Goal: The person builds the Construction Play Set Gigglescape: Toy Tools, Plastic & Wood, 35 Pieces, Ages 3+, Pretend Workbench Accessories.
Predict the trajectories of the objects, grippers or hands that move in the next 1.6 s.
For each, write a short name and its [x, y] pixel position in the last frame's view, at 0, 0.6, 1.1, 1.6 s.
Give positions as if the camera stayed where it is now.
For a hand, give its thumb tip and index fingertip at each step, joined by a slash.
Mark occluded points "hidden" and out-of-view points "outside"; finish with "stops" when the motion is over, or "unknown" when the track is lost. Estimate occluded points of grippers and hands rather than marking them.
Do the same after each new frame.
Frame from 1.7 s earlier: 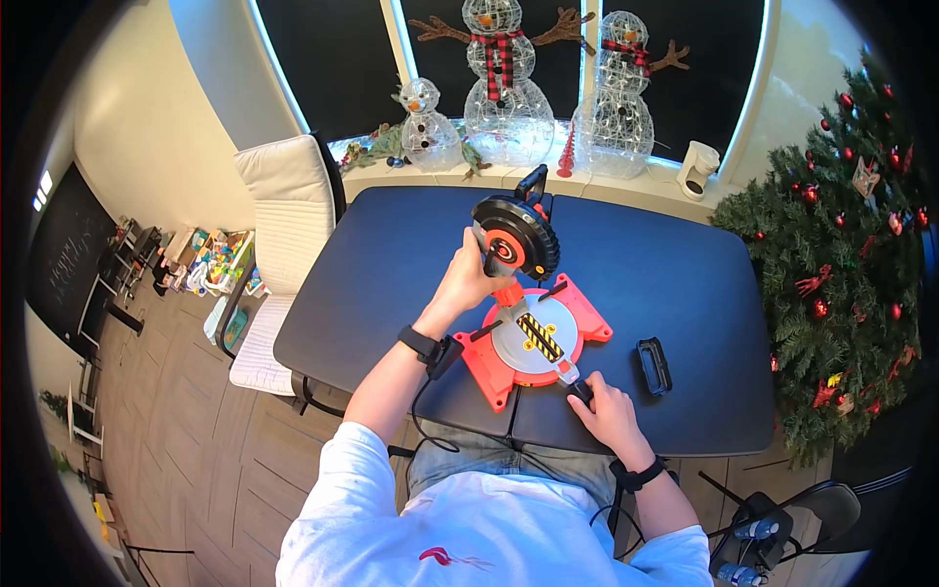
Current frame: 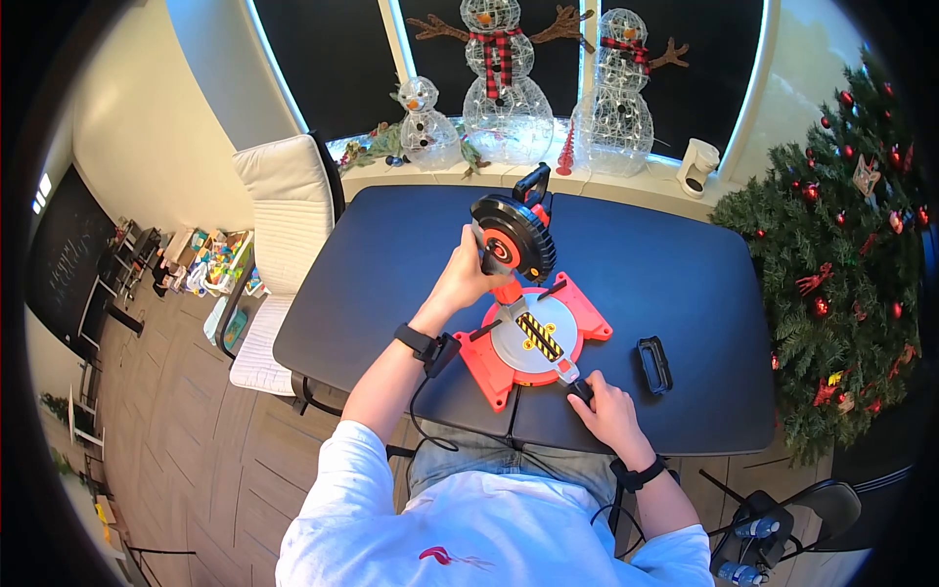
black and orange toy miter saw head: [514, 235] [521, 247] [524, 264] [540, 292]
left hand: [513, 278]/[487, 238] [512, 281]/[493, 237] [508, 289]/[496, 237] [507, 298]/[506, 256]

